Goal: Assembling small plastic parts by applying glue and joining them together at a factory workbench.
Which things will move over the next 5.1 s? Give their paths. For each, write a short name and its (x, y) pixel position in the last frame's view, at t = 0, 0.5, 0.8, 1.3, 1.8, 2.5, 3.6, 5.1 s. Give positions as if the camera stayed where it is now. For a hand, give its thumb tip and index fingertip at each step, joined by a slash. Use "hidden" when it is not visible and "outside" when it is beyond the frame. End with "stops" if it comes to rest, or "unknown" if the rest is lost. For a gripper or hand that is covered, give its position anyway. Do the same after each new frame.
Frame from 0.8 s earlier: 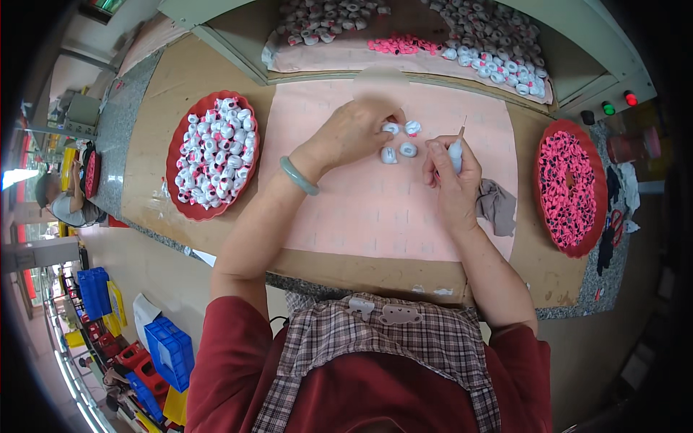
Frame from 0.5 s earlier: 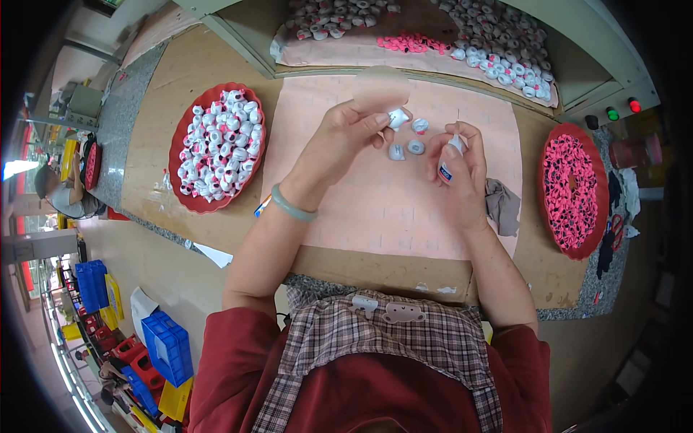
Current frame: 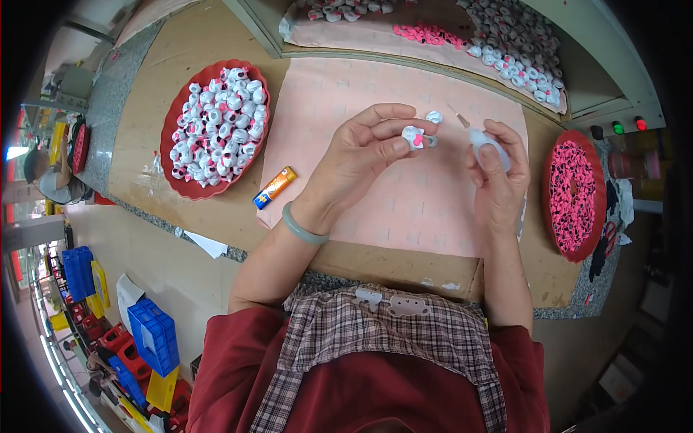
white plastic toy head with pink bow: (414, 137) (417, 145) (418, 144) (418, 146) (417, 146) (419, 150) (415, 147) (415, 142)
translucent glue bottle: (488, 149) (503, 157) (501, 168) (496, 171) (493, 170) (488, 169) (491, 170) (495, 159)
left hand: (407, 138)/(416, 111) (411, 150)/(422, 127) (410, 145)/(421, 124) (413, 153)/(419, 133) (414, 154)/(417, 134) (417, 158)/(421, 139) (404, 147)/(416, 135) (408, 142)/(417, 129)
right hand: (479, 145)/(483, 127) (512, 158)/(516, 127) (512, 171)/(521, 138) (504, 176)/(514, 142) (498, 173)/(509, 142) (495, 172)/(503, 142) (496, 173)/(507, 142) (499, 160)/(505, 134)

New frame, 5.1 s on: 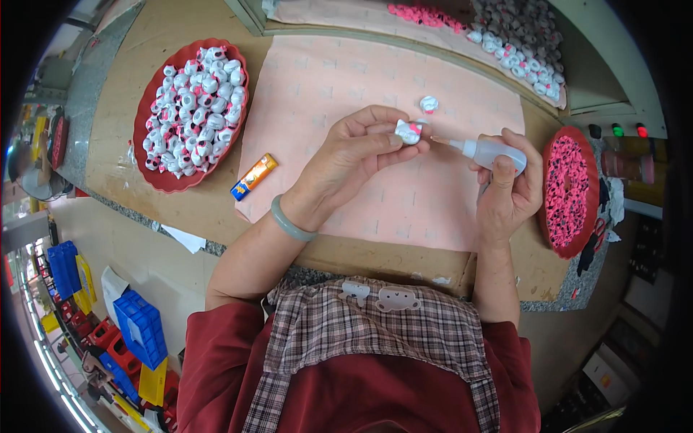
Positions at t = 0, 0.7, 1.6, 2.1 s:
translucent glue bottle: (495, 155) (457, 37) (467, 62) (476, 143)
small pink and black plastic part: hidden hidden (429, 66) (447, 127)
left hand: (401, 132)/(412, 118) (391, 128)/(399, 110) stops
right hand: (500, 157)/(507, 130) (438, 42)/(436, 32) (436, 61)/(432, 55) (454, 128)/(450, 120)

